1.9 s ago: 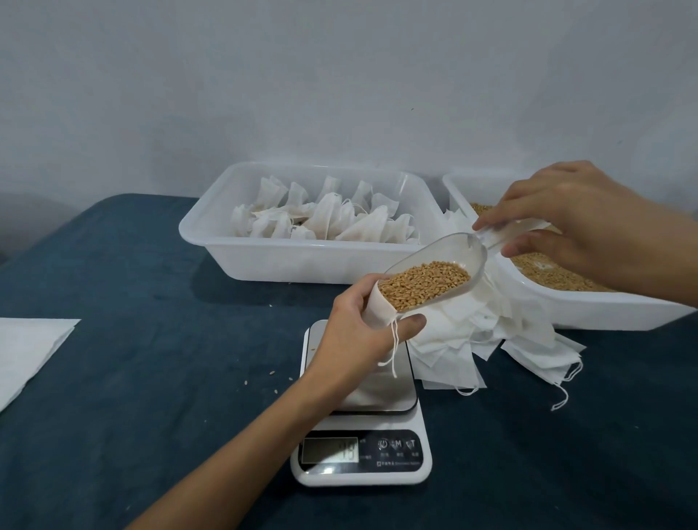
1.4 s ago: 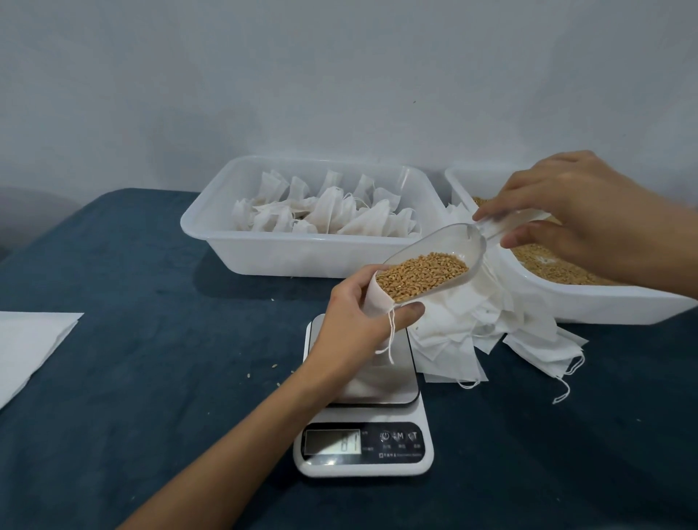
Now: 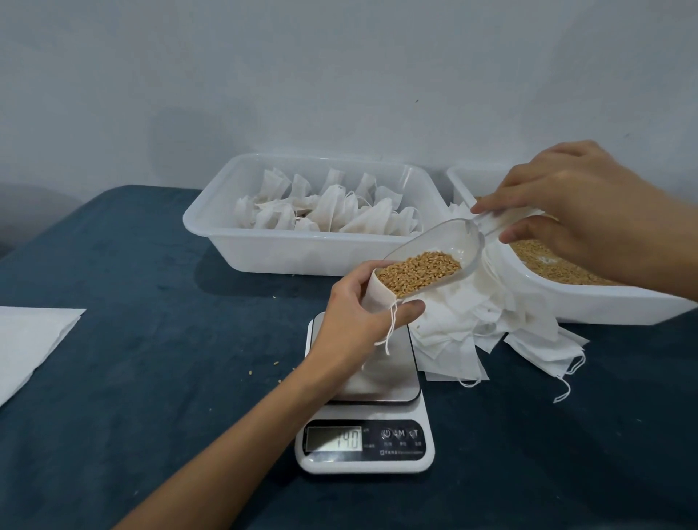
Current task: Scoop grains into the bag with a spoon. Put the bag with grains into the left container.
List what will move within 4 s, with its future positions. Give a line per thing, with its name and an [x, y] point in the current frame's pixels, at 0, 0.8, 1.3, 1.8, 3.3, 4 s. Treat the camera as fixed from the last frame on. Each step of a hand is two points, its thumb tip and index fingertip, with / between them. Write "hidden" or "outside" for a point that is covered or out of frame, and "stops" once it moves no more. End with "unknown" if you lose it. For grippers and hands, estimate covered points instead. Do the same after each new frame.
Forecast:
clear plastic scoop: [441, 256] [442, 255] [443, 257] [449, 254] [533, 254] [533, 254]
white drawstring bag: [378, 303] [377, 303] [375, 305] [375, 304] [341, 261] [258, 189]
left hand: [423, 308]/[406, 271] [420, 305]/[405, 273] [418, 305]/[404, 271] [414, 302]/[401, 276] [352, 232]/[367, 257] [250, 166]/[250, 172]
right hand: [504, 238]/[477, 216] [506, 237]/[479, 214] [504, 242]/[479, 221] [506, 255]/[489, 234] [470, 225]/[464, 234] [446, 256]/[437, 261]

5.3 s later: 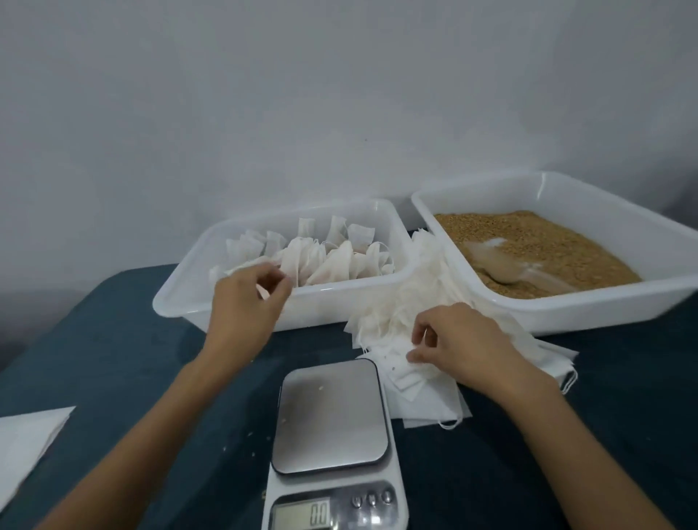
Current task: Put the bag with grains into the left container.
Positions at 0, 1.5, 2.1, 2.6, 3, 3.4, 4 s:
white drawstring bag: [406, 364] [362, 331] [365, 320] [353, 313] [359, 312] [362, 319] [368, 315]
left hand: [287, 280]/[290, 292] [350, 317]/[347, 322] [361, 325]/[346, 296] [346, 314]/[349, 306] [348, 317]/[350, 310] [354, 315]/[358, 312] [340, 317]/[319, 277]
right hand: [404, 352]/[416, 342] [366, 320]/[386, 315] [386, 314]/[365, 321] [391, 304]/[372, 302] [397, 307]/[387, 318] [380, 300]/[383, 309] [391, 289]/[399, 318]

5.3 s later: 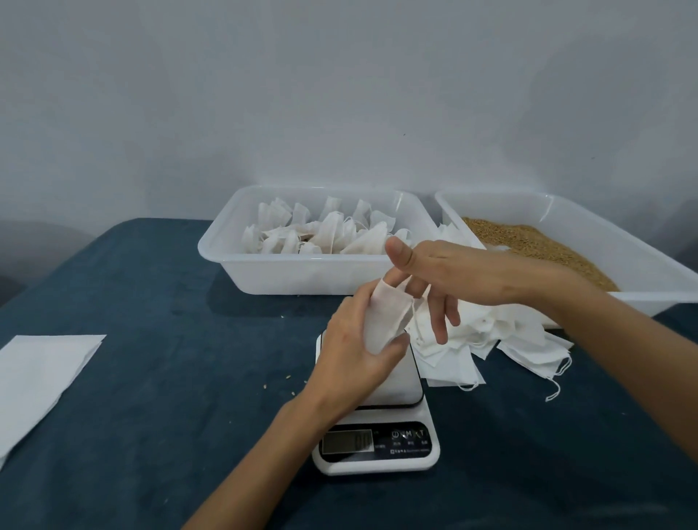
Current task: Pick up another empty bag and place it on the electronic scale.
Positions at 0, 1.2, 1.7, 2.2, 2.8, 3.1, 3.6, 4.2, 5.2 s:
clear plastic scoop: [534, 257] [534, 257] [534, 257] [534, 257] [515, 267] [530, 271] [538, 276] [537, 243] [443, 267]

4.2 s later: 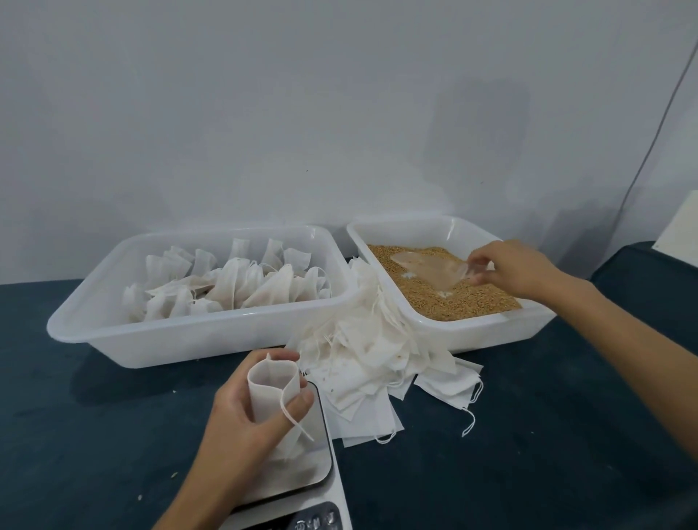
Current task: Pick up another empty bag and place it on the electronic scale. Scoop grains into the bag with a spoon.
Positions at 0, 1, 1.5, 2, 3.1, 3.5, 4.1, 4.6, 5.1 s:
clear plastic scoop: [438, 270] [339, 316] [329, 321] [323, 327] [320, 322] [320, 322] [316, 322] [310, 320] [296, 315]
white drawstring bag: [275, 400] [271, 396] [269, 389] [268, 398] [262, 403] stops
left hand: [317, 403]/[303, 366] [310, 395]/[298, 356] [306, 380]/[298, 340] [303, 393]/[290, 358] [308, 400]/[291, 349] [308, 398]/[292, 348] [309, 400]/[293, 351] [307, 399]/[292, 352] [304, 398]/[289, 348]
right hand: [470, 280]/[468, 276] [387, 292]/[351, 274] [375, 286]/[338, 267] [373, 287]/[336, 266] [370, 280]/[336, 264] [370, 282]/[337, 265] [368, 277]/[332, 260] [365, 261]/[331, 255] [345, 250]/[324, 237]

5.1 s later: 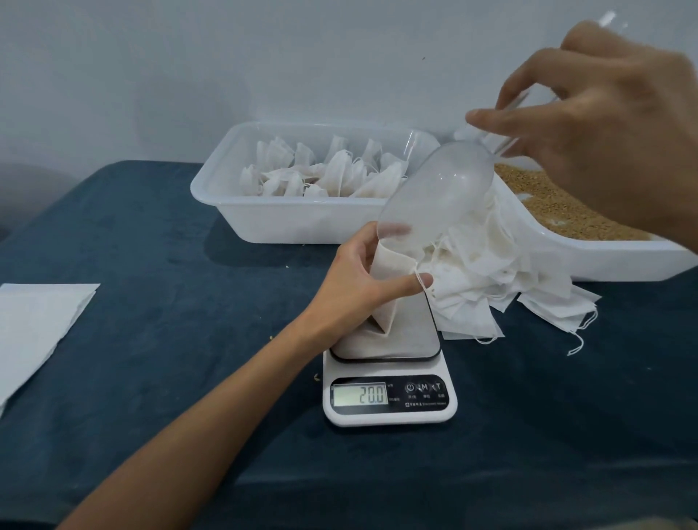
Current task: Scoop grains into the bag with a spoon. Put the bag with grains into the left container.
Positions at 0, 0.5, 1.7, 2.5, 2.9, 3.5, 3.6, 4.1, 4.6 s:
clear plastic scoop: [445, 191] [580, 156] [563, 215] stops
white drawstring bag: [393, 280] [398, 280] [365, 144] [402, 169] [399, 167] [396, 162] stops
white drawstring bag: hidden hidden hidden hidden hidden [491, 254] [501, 247] [443, 198] [441, 218]
left hand: [427, 281]/[412, 235] [425, 285]/[415, 243] [384, 113]/[380, 123] [413, 155]/[400, 153] [500, 169]/[497, 165] [483, 254]/[482, 254] [495, 225]/[492, 231] [412, 190]/[410, 209] [455, 240]/[450, 236]
right hand: [510, 125]/[484, 109] [593, 181]/[624, 167] [497, 198]/[492, 195] [599, 177]/[580, 189] [620, 172]/[599, 185] [618, 173]/[600, 186] [625, 174]/[603, 188] [470, 223]/[465, 224] [457, 235]/[464, 246]

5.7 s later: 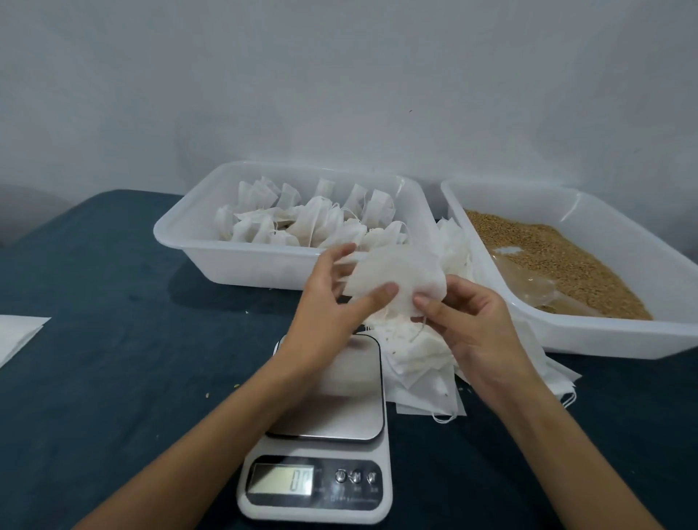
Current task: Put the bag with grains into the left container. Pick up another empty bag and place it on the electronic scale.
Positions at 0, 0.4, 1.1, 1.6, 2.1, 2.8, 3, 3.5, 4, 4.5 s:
clear plastic scoop: [532, 287] [532, 287] [532, 287] [532, 287] [532, 287] [577, 271] [565, 273] [524, 281] [531, 273] [493, 234]
white drawstring bag: [396, 281] [392, 279] [413, 285] [415, 326] [373, 332] [365, 333] [364, 333] [361, 334] [359, 331] [352, 332]
left hand: [391, 287]/[367, 255] [379, 290]/[384, 285] [363, 273]/[362, 265] [421, 349]/[423, 292] [410, 362]/[398, 307] [402, 351]/[393, 311] [401, 350]/[392, 310] [400, 348]/[391, 305] [402, 341]/[391, 302] [397, 339]/[386, 309]
right hand: [417, 299]/[410, 284] [422, 288]/[411, 287] [460, 264]/[442, 281] [453, 250]/[405, 323] [497, 219]/[505, 230] [594, 279]/[607, 284] [605, 297]/[606, 285] [549, 308]/[564, 299] [564, 297]/[568, 293] [538, 258]/[529, 250]

